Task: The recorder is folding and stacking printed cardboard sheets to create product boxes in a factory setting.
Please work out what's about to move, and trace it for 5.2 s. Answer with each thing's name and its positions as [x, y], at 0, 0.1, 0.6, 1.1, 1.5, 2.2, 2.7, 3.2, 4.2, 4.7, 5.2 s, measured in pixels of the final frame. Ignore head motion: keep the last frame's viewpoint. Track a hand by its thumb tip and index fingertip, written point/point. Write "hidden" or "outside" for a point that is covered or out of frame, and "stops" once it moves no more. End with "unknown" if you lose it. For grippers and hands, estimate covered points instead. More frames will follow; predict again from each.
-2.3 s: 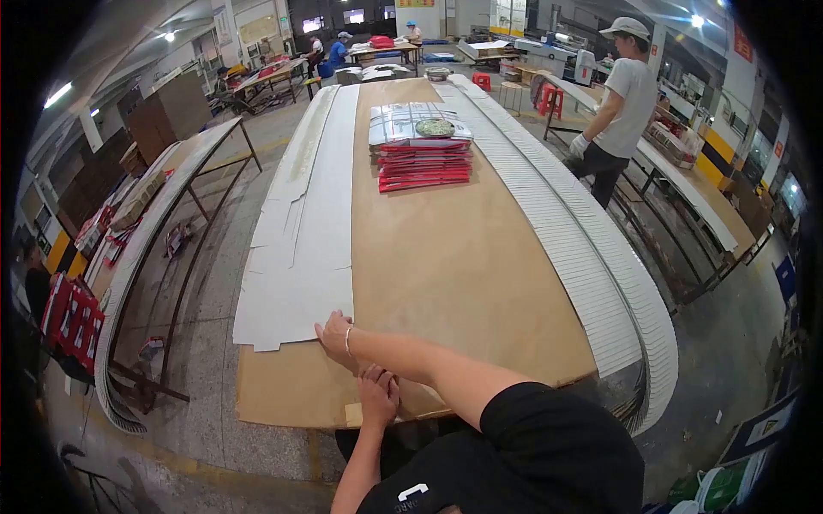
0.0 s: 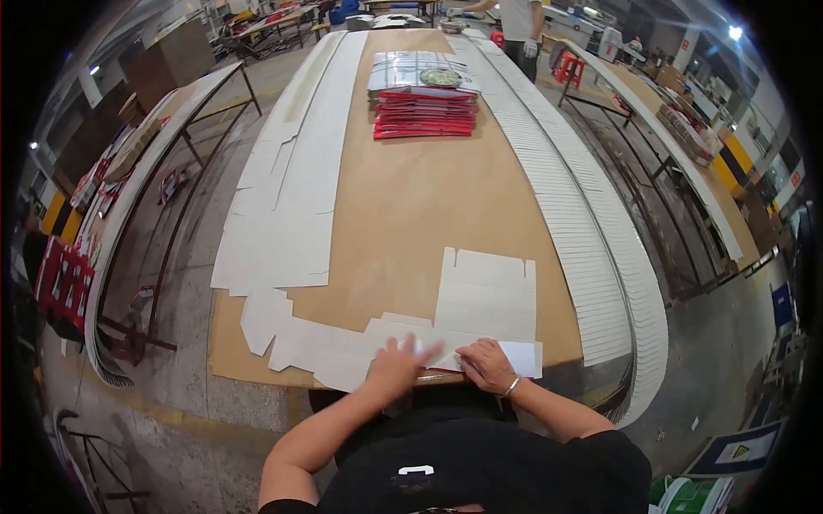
red and white printed cardboard box blank: [444, 328] [442, 329] [466, 337] [410, 308] [418, 324] [436, 321] [436, 325] [436, 322] [441, 317] stops
left hand: [415, 373]/[428, 343] [429, 386]/[443, 354] [451, 394]/[454, 356] [375, 404]/[354, 368] [366, 394]/[362, 372] [374, 375]/[364, 366] [340, 408]/[342, 375] [328, 342]/[314, 334] [384, 363]/[388, 335] [389, 363]/[391, 336] [395, 367]/[392, 334]
right hand: [466, 364]/[461, 352] [470, 373]/[471, 361] [472, 369]/[469, 374] [414, 353]/[405, 330] [427, 372]/[410, 351] [442, 371]/[434, 350] [445, 375]/[434, 353] [446, 372]/[428, 353] [440, 371]/[417, 362] [436, 378]/[414, 368] [431, 375]/[417, 351]

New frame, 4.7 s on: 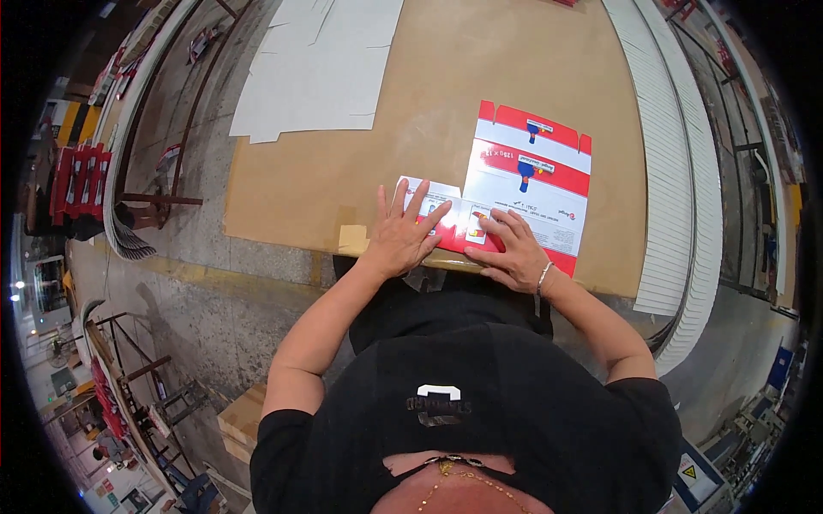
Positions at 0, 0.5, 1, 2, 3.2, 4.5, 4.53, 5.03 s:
red and white printed cardboard box blank: [514, 198] [515, 197] [525, 127] [507, 1] hidden hidden hidden hidden
red and white printed cardboard box blank: [307, 94] [307, 94] [307, 94] [307, 94] [320, 73] [468, 199] [466, 207] [487, 220]
left hand: [438, 235]/[447, 204] [444, 242]/[449, 203] [446, 179]/[439, 142] [401, 228]/[407, 201] [417, 183]/[415, 172] [464, 298]/[471, 261] [458, 286]/[466, 235] [477, 246]/[479, 229]
right hand: [487, 266]/[466, 250] [482, 262]/[474, 231] [565, 186]/[561, 164] [485, 9]/[501, 2] [365, 130]/[353, 107] [546, 253]/[536, 238] [556, 257]/[545, 242] [567, 255]/[585, 241]

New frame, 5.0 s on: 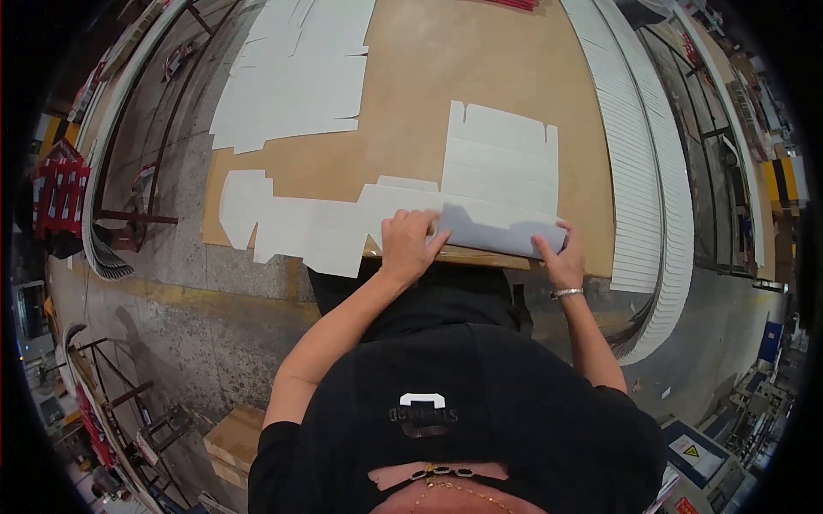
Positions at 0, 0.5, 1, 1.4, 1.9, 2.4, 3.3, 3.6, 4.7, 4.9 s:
red and white printed cardboard box blank: [450, 206] [462, 207] [485, 223] [474, 213] [427, 189] [439, 181] [439, 191] [443, 188] [458, 185] [458, 179]
left hand: [444, 236]/[445, 219] [409, 234]/[426, 213] [475, 278]/[495, 248] [473, 282]/[483, 237] [370, 259]/[361, 203] [380, 224]/[372, 212] [375, 252]/[371, 231] [319, 242]/[321, 216] [395, 226]/[400, 196] [399, 223]/[406, 191]
right hand: [535, 239]/[553, 225] [494, 233]/[489, 216] [494, 261]/[486, 276] [506, 243]/[512, 223] [420, 233]/[403, 204] [464, 232]/[451, 204] [455, 243]/[440, 216] [456, 245]/[439, 217] [440, 250]/[419, 230] [437, 245]/[419, 222]

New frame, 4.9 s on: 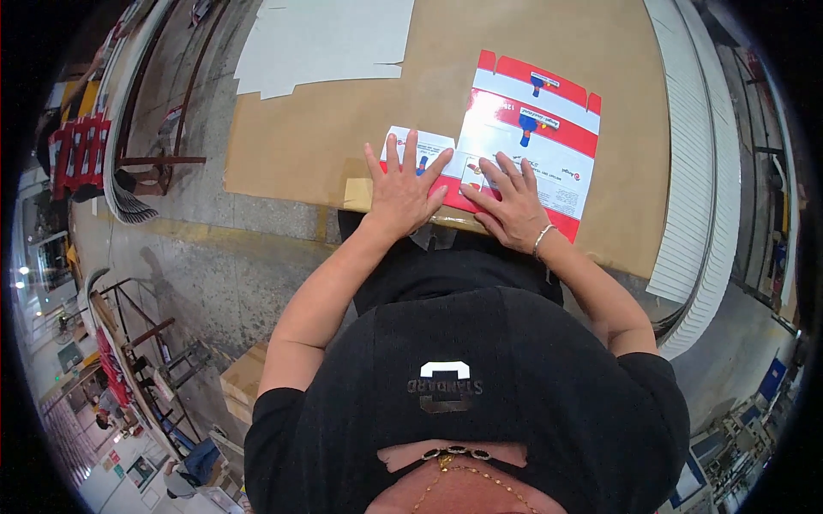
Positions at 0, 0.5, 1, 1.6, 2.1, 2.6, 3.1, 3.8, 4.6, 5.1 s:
red and white printed cardboard box blank: [514, 152] [532, 121] [603, 63] outside outside hidden hidden hidden hidden hidden
left hand: [443, 186]/[454, 153] [352, 132]/[329, 103] [374, 175]/[371, 130] [324, 158]/[308, 133] [320, 166]/[305, 141] [316, 140]/[292, 126] [355, 121]/[332, 99] [381, 159]/[354, 136] [364, 162]/[349, 138] [364, 164]/[348, 139]
right hand: [481, 215]/[465, 188] [549, 189]/[535, 164] [627, 107]/[634, 92] [585, 0]/outside outside outside [501, 50]/[503, 28] [504, 59]/[517, 29] [506, 122]/[513, 109] [503, 115]/[519, 121]

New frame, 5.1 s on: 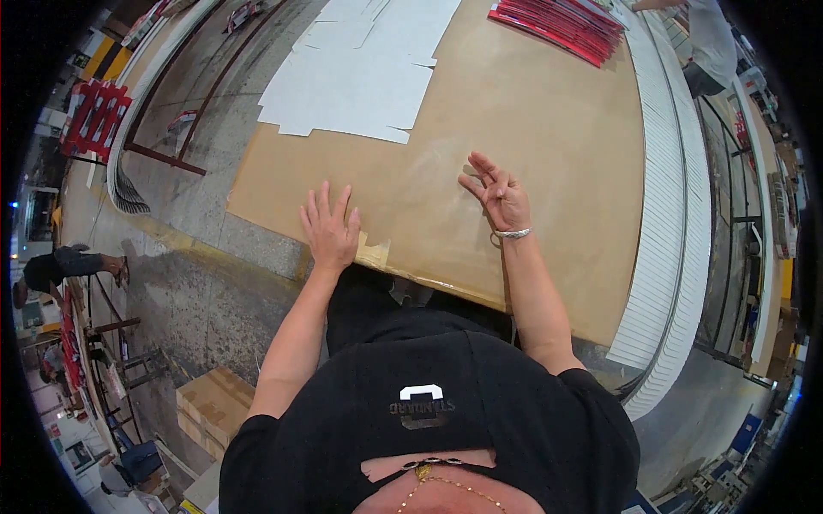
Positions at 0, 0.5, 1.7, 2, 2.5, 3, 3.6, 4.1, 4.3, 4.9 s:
red and white printed cardboard box blank: [345, 94] [341, 86] [440, 215] [445, 227] [445, 228] [448, 229] [446, 236] [459, 246] [464, 248] [488, 264]
left hand: [357, 213]/[346, 187] [332, 211]/[322, 190] [427, 233]/[428, 203] [420, 243]/[425, 207] [409, 262]/[414, 225] [412, 274]/[415, 231] [405, 284]/[429, 243] [453, 282]/[461, 264] [426, 281]/[442, 261] [465, 302]/[495, 280]
right hand: [489, 187]/[503, 194] [397, 141]/[401, 112] [564, 218]/[575, 171] [566, 251]/[577, 208] [562, 264]/[579, 238] [565, 264]/[576, 279] [520, 309]/[512, 289] [517, 265]/[527, 245] [483, 279]/[477, 263] [490, 308]/[483, 317]

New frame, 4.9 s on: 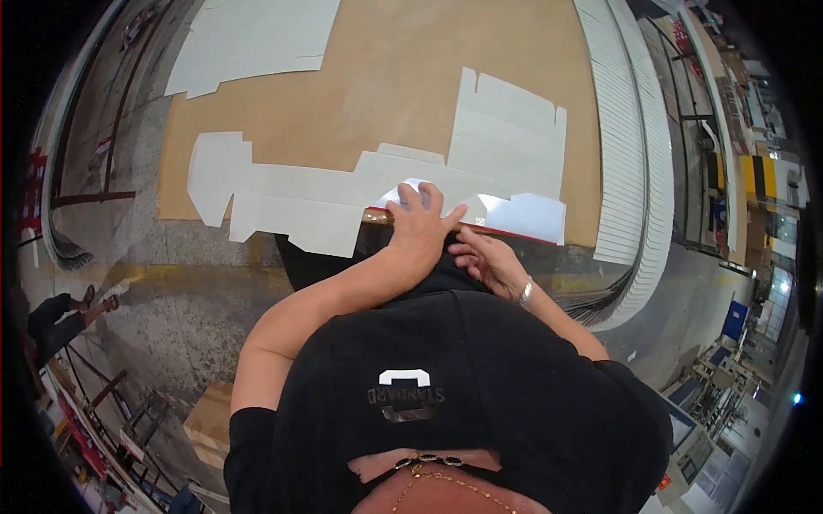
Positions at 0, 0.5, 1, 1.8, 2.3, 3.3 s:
red and white printed cardboard box blank: [453, 186] [441, 169] [391, 139] [419, 128] [433, 138] [435, 137]
left hand: [435, 234]/[461, 203] [436, 241]/[442, 198] [330, 234]/[315, 184] [334, 167]/[317, 143] [356, 209]/[339, 193] [361, 197]/[368, 156]
right hand: [464, 233]/[458, 244] [469, 199]/[475, 184] [389, 203]/[375, 165] [437, 204]/[418, 177] [435, 197]/[424, 163] [424, 205]/[398, 190]

